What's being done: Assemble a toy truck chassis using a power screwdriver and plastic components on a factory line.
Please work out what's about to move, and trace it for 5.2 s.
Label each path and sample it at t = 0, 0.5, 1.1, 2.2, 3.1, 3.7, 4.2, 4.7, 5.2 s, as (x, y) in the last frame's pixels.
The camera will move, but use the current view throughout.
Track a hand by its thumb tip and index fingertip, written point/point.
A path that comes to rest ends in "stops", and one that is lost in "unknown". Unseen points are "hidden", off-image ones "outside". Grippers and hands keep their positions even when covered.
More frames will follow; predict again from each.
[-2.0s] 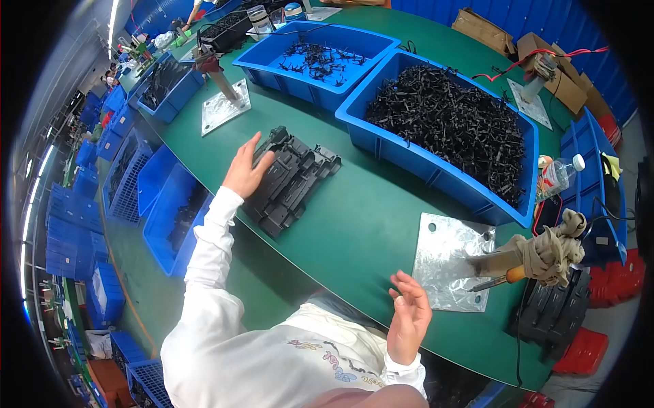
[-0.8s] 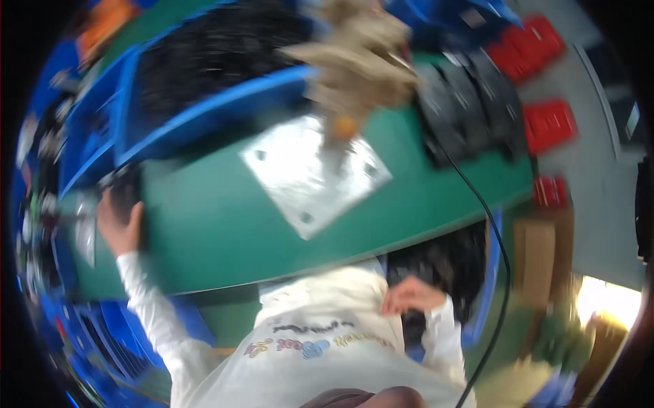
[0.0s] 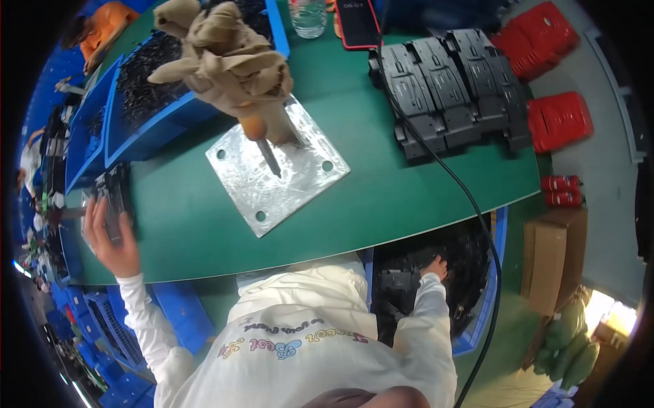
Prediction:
black plastic toy truck chassis: hidden (400, 295) (311, 273) (262, 304) (254, 280) (255, 282) (269, 274) (285, 268) (255, 276)
small black plastic axle piece: hidden hidden hidden (222, 267) hidden hidden hidden (214, 237) hidden
left hand: (117, 213)/(101, 198) (139, 136)/(132, 121) (148, 74)/(147, 78) (220, 275)/(217, 269) (234, 267)/(220, 255) (234, 261)/(222, 249) (225, 245)/(205, 235) (204, 235)/(204, 220) (226, 268)/(218, 257)
right hand: (421, 269)/(440, 256) (406, 294)/(413, 269) (298, 284)/(307, 231) (296, 283)/(268, 272) (258, 285)/(251, 240) (258, 294)/(258, 240) (264, 279)/(268, 233) (278, 273)/(285, 225) (263, 282)/(265, 218)

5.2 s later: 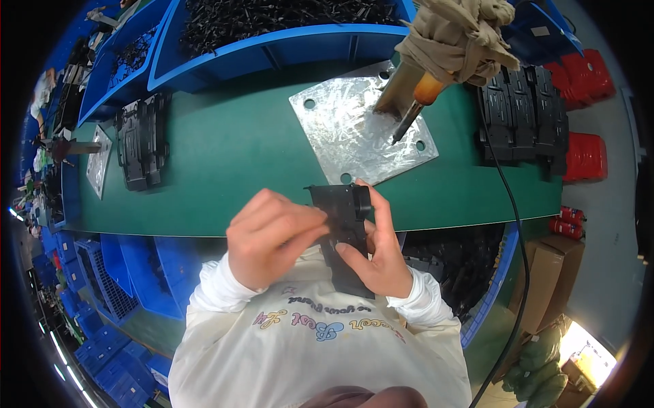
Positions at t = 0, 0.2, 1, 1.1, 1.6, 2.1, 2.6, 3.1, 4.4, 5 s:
black plastic toy truck chassis: (345, 240) (345, 245) (351, 245) (351, 244) (353, 232) (355, 230) (350, 232) (349, 236) (342, 235) (344, 233)
left hand: (316, 227)/(318, 212) (323, 228)/(325, 219) (326, 224)/(335, 214) (331, 225)/(338, 217) (333, 238)/(347, 231) (333, 234)/(356, 223) (335, 232)/(356, 219) (338, 238)/(353, 223) (330, 240)/(345, 237) (327, 237)/(353, 234)
right hand: (342, 248)/(362, 181) (343, 254)/(360, 188) (347, 256)/(364, 194) (350, 250)/(364, 196) (358, 237)/(368, 203) (357, 239)/(367, 209) (355, 242)/(365, 205) (356, 244)/(366, 208) stops

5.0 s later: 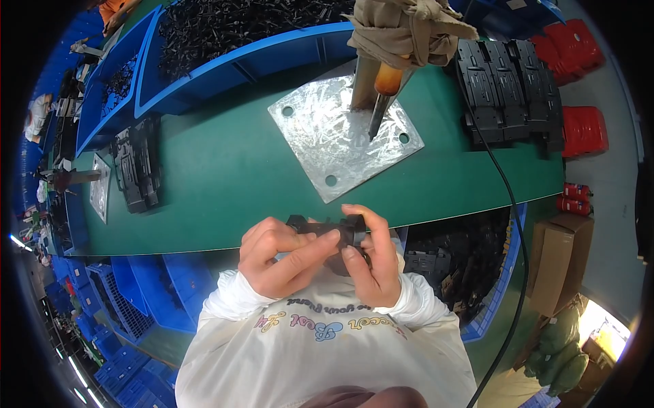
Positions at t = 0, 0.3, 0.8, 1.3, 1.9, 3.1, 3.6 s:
black plastic toy truck chassis: (329, 237) (330, 236) (340, 236) (351, 244) (352, 244) (333, 240) (348, 225)
small black plastic axle piece: hidden hidden hidden (339, 229) (336, 211) hidden hidden
left hand: (315, 241)/(334, 237) (314, 240)/(334, 237) (324, 240)/(342, 235) (332, 250)/(321, 234) (323, 234)/(323, 216) (324, 250)/(327, 224) (337, 235)/(336, 210)
right hand: (348, 250)/(347, 206) (345, 249)/(347, 206) (344, 247)/(354, 209) (361, 247)/(372, 208) (367, 227)/(371, 195) (343, 252)/(357, 215) (341, 244)/(354, 216)

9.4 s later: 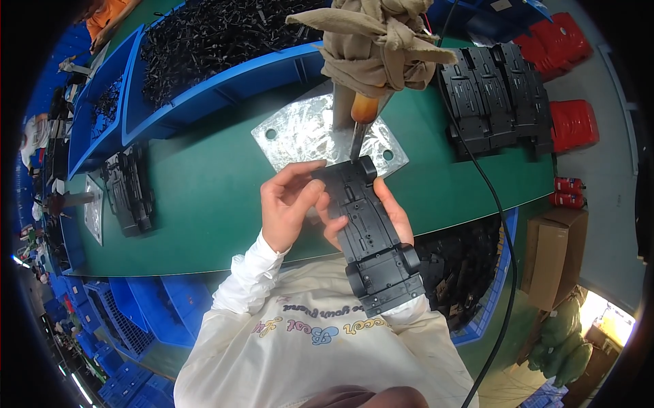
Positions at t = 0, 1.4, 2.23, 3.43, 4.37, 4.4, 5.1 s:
black plastic toy truck chassis: (367, 235) (365, 234) (365, 233) (368, 229) (376, 228) stops
left hand: (317, 184)/(320, 164) (317, 184)/(320, 164) (315, 184)/(319, 164) (324, 189)/(330, 168) (333, 181)/(333, 164) stops

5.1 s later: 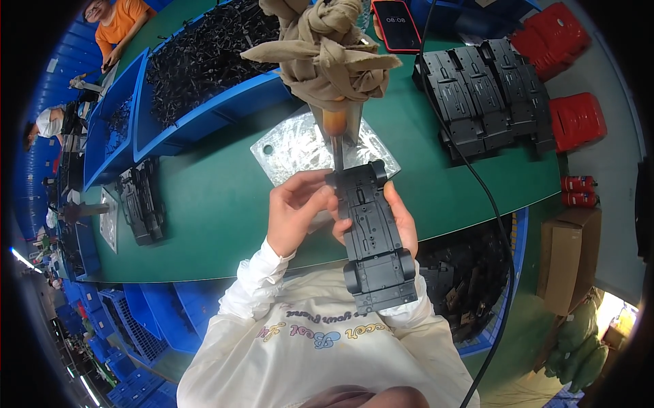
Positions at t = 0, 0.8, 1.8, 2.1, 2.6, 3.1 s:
black plastic toy truck chassis: (371, 236) (371, 234) (379, 231) (376, 235) (380, 232) (389, 226)

